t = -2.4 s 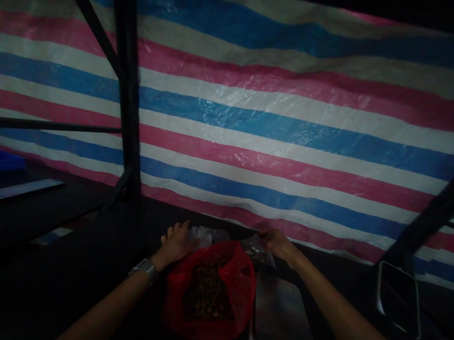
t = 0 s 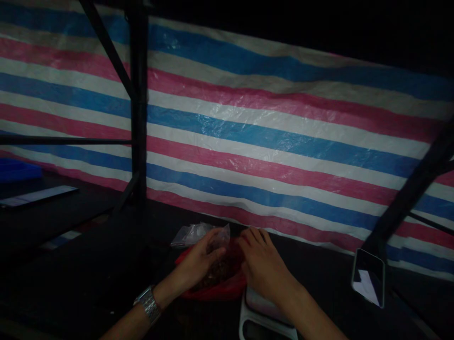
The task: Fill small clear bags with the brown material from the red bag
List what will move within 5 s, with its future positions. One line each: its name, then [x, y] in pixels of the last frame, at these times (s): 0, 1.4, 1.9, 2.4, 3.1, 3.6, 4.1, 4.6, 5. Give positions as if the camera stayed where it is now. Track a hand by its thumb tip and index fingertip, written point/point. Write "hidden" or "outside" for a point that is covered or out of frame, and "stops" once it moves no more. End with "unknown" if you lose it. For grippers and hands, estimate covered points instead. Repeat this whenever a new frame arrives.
small clear zip bag: [220, 239] [200, 231] [198, 226] stops
small clear zip bag: hidden [254, 245] [251, 243] [247, 240] [249, 247] [249, 243] [240, 239] [201, 236] [208, 233]
left hand: [228, 247]/[227, 230] [202, 234]/[202, 223] [199, 231]/[201, 217] [213, 215]/[216, 208] [254, 230]/[246, 243] [251, 233]/[245, 241] [241, 240]/[237, 241] [203, 213]/[209, 237] [218, 234]/[214, 224]
right hand: [245, 259]/[234, 243] [256, 239]/[255, 237] unknown

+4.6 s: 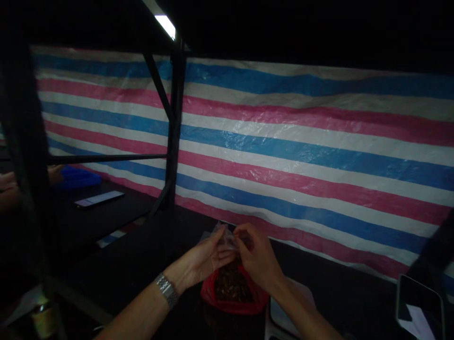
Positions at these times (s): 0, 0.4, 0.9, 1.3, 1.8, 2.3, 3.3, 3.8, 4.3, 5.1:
red plastic bag of brown material: [233, 286] [233, 286] [233, 286] [233, 286] [233, 286] [233, 286] [233, 286] [233, 286] [241, 272] [238, 277]
small clear zip bag: [229, 242] [234, 240] [248, 247] [252, 254] [250, 253] [251, 251] [288, 243] hidden hidden hidden
left hand: [231, 220]/[235, 244] [243, 242]/[238, 232] [254, 257]/[252, 239] [255, 259]/[257, 240] [254, 269]/[253, 239] [249, 269]/[248, 237] [229, 240]/[228, 227] [219, 259]/[220, 245] [227, 262]/[227, 249] [221, 254]/[222, 245]
right hand: [238, 238]/[233, 234] [243, 274]/[243, 259] [275, 261]/[266, 249] [269, 258]/[250, 249] [260, 246]/[252, 246] [260, 244]/[252, 244] [290, 228]/[284, 232] [263, 239]/[250, 237] [251, 257]/[247, 256] [267, 272]/[258, 270]

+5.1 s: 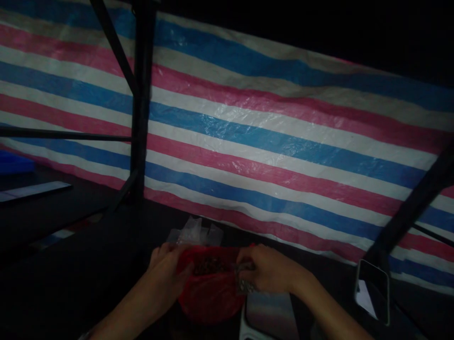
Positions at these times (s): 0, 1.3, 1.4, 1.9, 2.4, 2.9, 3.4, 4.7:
small clear zip bag: [245, 277] [221, 268] [222, 264] [224, 259] [215, 247] [225, 247] [226, 257] [224, 265]
left hand: [193, 258]/[195, 246] [228, 247]/[222, 267] [229, 250]/[221, 267] [224, 246]/[214, 264] [224, 226]/[220, 235] [234, 241]/[232, 231] [237, 268]/[241, 243] [222, 265]/[231, 257]
right hand: [244, 274]/[234, 273] [216, 266]/[223, 244] [218, 265]/[222, 249] [236, 242]/[231, 240] [235, 259]/[222, 251] [245, 249]/[234, 235] [240, 252]/[223, 237] [241, 258]/[221, 254]

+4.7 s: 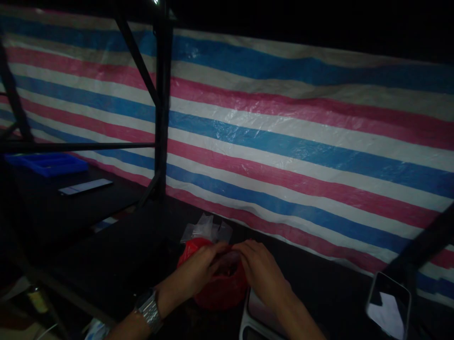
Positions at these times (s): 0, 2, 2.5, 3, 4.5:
red plastic bag of brown material: [215, 279] [215, 279] [215, 279] [215, 279] [216, 270]
bunch of empty clear bags: [206, 231] [229, 233] [278, 249] [289, 249] [294, 260]
left hand: [227, 259]/[236, 253] [225, 225]/[221, 219] [272, 238]/[268, 230] [243, 220]/[243, 215] [170, 255]/[168, 236]

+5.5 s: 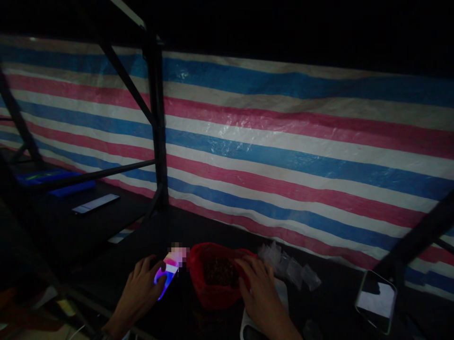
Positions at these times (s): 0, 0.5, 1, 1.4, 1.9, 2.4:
red plastic bag of brown material: [220, 275] [217, 274] [220, 275] [220, 273] [218, 265] [220, 278]
left hand: [159, 270]/[164, 265] [170, 294]/[180, 276] [203, 264]/[204, 266] [201, 261]/[202, 254] [192, 270]/[202, 247] [199, 279]/[212, 259]
right hand: [244, 278]/[232, 260] [238, 280]/[226, 270] [242, 272]/[236, 266] [242, 264]/[239, 255] [243, 268]/[238, 248] [247, 280]/[241, 264]

